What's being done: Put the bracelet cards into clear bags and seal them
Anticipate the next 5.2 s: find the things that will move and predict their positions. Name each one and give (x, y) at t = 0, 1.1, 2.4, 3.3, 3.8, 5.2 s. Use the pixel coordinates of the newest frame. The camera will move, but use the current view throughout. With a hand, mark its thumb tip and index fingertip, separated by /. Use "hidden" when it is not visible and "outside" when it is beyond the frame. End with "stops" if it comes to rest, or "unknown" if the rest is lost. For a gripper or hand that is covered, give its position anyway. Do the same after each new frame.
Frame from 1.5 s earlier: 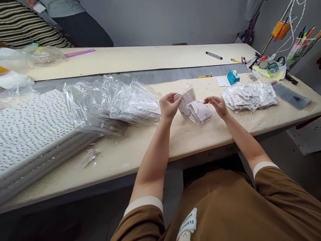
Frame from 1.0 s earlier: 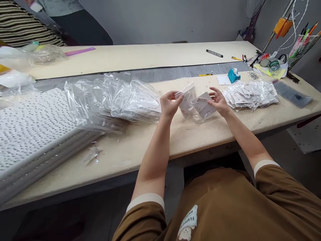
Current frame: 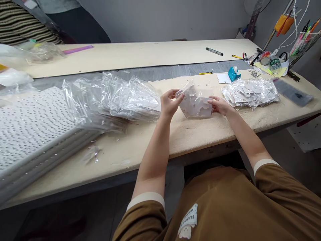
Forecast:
stack of bagged bracelet cards: (190, 101) (191, 102) (189, 102) (190, 100) (196, 106) (195, 105)
white bracelet card in clear bag: hidden (232, 92) (216, 92) (194, 108) hidden hidden
left hand: (184, 95)/(182, 92) (185, 97)/(183, 96) (186, 97)/(183, 97) (186, 96)/(182, 100) (194, 114)/(191, 98) (193, 106)/(190, 94)
right hand: (206, 102)/(208, 99) (218, 93)/(221, 90) (225, 93)/(229, 89) (200, 117)/(195, 114) unknown

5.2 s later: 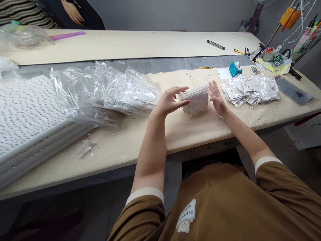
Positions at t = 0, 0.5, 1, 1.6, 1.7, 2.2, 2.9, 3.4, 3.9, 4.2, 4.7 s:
stack of bagged bracelet cards: (195, 100) (195, 101) (195, 99) (196, 100) (195, 100) (195, 101) (203, 92) (249, 74) (263, 75) (258, 72) (258, 72)
loose pile of bagged bracelet cards: (251, 90) (251, 90) (251, 90) (251, 90) (251, 90) (251, 90) (251, 90) (251, 90) (251, 90) (256, 86) (259, 86)
left hand: (192, 102)/(190, 89) (188, 96)/(187, 91) (189, 98)/(186, 90) (189, 97)/(188, 92) (190, 97)/(188, 88) (189, 97)/(186, 98) (182, 90)/(182, 79) (184, 91)/(186, 89) (185, 93)/(187, 92) (186, 93)/(188, 94) (187, 95)/(188, 96)

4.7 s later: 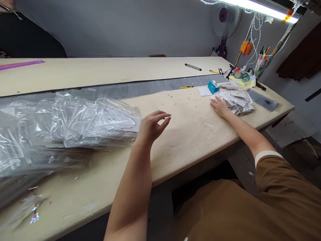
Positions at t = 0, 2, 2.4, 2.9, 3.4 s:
left hand: (170, 118)/(172, 117) (180, 112)/(190, 112) (181, 112)/(190, 111) (181, 112)/(188, 111) (182, 112)/(195, 115)
right hand: (213, 106)/(210, 105) (172, 115)/(173, 118) (173, 114)/(174, 117) unknown

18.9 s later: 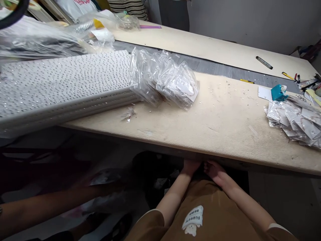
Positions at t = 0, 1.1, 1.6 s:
right hand: (207, 161)/(207, 162) (206, 160)/(204, 165) (228, 186)/(216, 189)

